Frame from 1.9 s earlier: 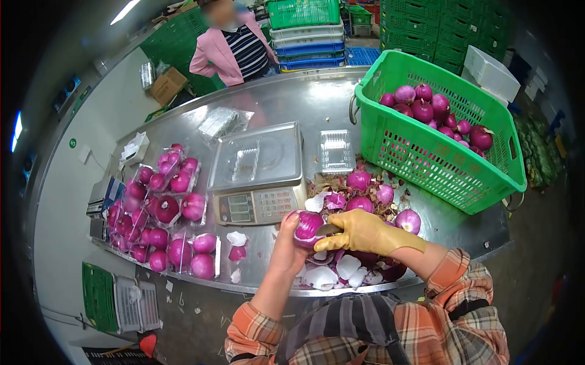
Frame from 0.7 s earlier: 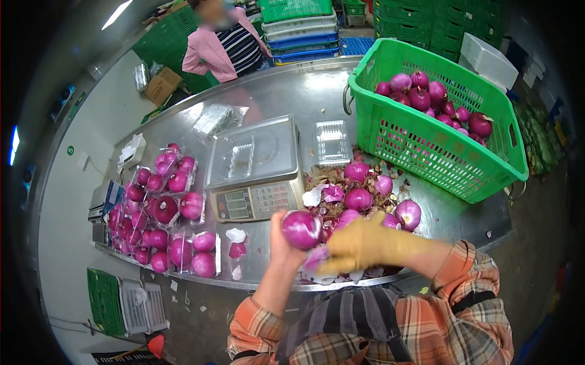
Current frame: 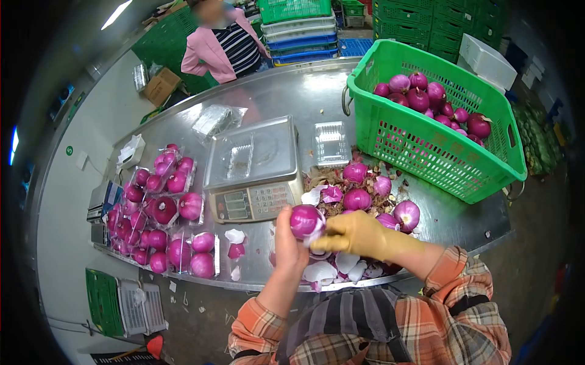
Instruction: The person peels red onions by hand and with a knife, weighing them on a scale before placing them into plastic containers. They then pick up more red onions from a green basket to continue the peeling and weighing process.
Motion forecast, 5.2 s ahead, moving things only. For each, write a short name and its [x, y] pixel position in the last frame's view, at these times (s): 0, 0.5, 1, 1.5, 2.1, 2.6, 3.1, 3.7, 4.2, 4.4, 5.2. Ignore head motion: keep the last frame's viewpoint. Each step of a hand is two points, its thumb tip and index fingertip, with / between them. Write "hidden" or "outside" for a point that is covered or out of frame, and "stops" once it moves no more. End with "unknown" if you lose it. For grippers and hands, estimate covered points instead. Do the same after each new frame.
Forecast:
round red onion: [306, 223] [305, 238] [309, 236] [301, 229] [302, 226] [309, 214] [300, 213] [302, 234] [308, 230] [312, 219] [310, 182]
curved paring knife: [327, 219] [330, 220] [330, 218] [329, 215] [323, 219] [328, 203] [327, 211] [324, 222] [330, 214] [331, 211] [330, 198]
left hand: [279, 207]/[299, 206] [291, 211]/[317, 216] [297, 210]/[320, 217] [280, 209]/[298, 209] [280, 205]/[298, 204] [292, 204]/[297, 199] [269, 202]/[298, 198] [289, 213]/[311, 216] [299, 206]/[319, 212] [306, 198]/[323, 204] [304, 172]/[318, 181]
right hand: [315, 251]/[328, 244] [329, 249]/[335, 224] [327, 250]/[342, 237] [322, 242]/[334, 221] [319, 241]/[332, 232] [318, 224]/[336, 212] [324, 281]/[327, 259] [325, 249]/[331, 224] [331, 236]/[342, 216] [330, 227]/[339, 216] [324, 202]/[344, 202]

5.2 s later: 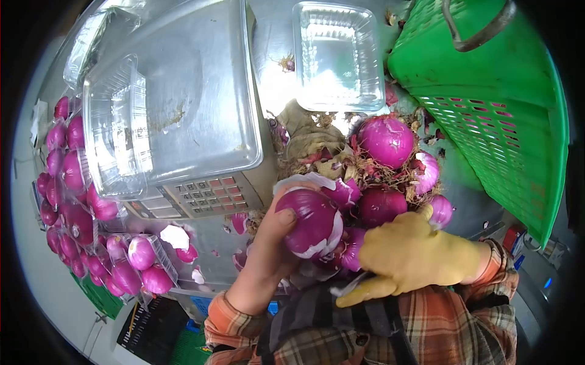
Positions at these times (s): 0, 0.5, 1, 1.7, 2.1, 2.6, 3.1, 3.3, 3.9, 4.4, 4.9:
round red onion: [308, 222] [316, 244] [309, 260] [328, 346] [329, 325] [313, 286] [319, 293] [319, 292] [313, 286] [330, 332] [338, 308]
curved paring knife: [361, 290] [358, 257] hidden hidden [379, 338] [362, 340] [343, 342] [343, 338] [342, 318] [364, 320] [391, 320]
left hand: [296, 215]/[318, 187] [313, 239]/[315, 204] [251, 245]/[315, 222] [300, 354]/[350, 308] [300, 322]/[347, 306] [262, 297]/[304, 254] [294, 302]/[303, 268] [294, 306]/[297, 264] [291, 294]/[296, 259] [323, 350]/[285, 307] [368, 322]/[331, 269]
right hand: [347, 302]/[377, 261] [339, 293]/[367, 254] [345, 351]/[367, 301] outside/[372, 346] outside/[387, 320] outside/[361, 334] [346, 337]/[366, 331] [343, 334]/[363, 327] [340, 318]/[341, 314] outside/[354, 295] [369, 357]/[371, 296]

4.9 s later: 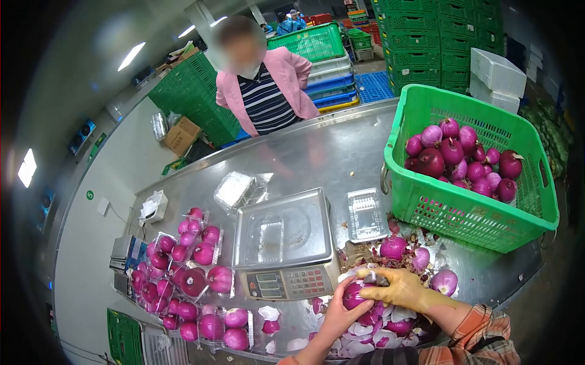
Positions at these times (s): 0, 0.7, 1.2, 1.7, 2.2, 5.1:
round red onion: [357, 296] [365, 307] [363, 309] [366, 302] [367, 305] [265, 245]
curved paring knife: [371, 277] [382, 282] [389, 285] [382, 300] [393, 285] hidden
left hand: [373, 302]/[353, 277] [377, 319]/[362, 294] [378, 325]/[363, 293] [380, 313]/[360, 282] [380, 316]/[360, 285] unknown
right hand: [363, 292]/[364, 274] [375, 313]/[363, 287] [379, 299]/[377, 277] [368, 307]/[370, 283] [377, 290]/[370, 287] unknown

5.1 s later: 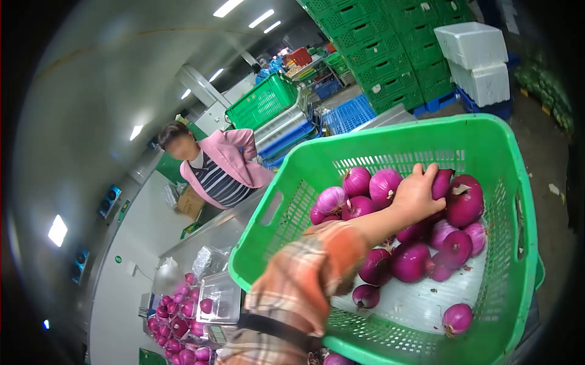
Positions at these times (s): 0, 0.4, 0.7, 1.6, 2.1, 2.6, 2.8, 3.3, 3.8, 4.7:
curved paring knife: hidden hidden outside outside outside outside [218, 364] [215, 364] outside outside
oval red onion: hidden hidden outside outside outside outside outside outside outside [210, 293]

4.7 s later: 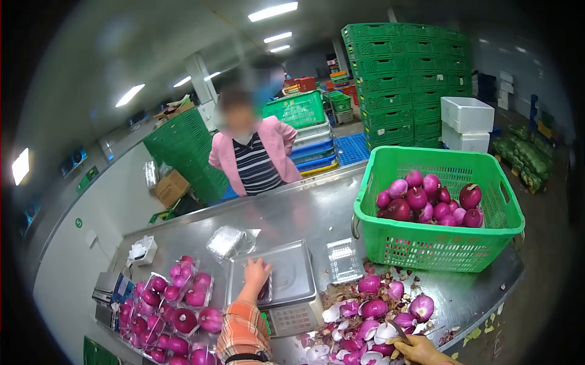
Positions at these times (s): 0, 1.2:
curved paring knife: [400, 333] [436, 323]
left hand: [271, 266]/[262, 259] [383, 196]/[375, 186]
right hand: [397, 343]/[393, 346] [429, 330]/[424, 334]

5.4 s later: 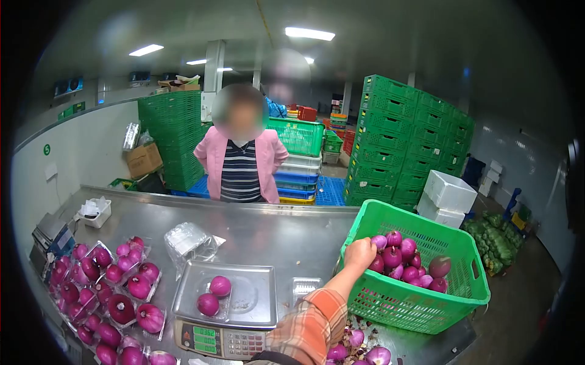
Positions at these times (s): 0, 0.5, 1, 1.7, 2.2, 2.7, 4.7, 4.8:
curved paring knife: hidden hidden outside [433, 356] [433, 360] hidden hidden [444, 344]

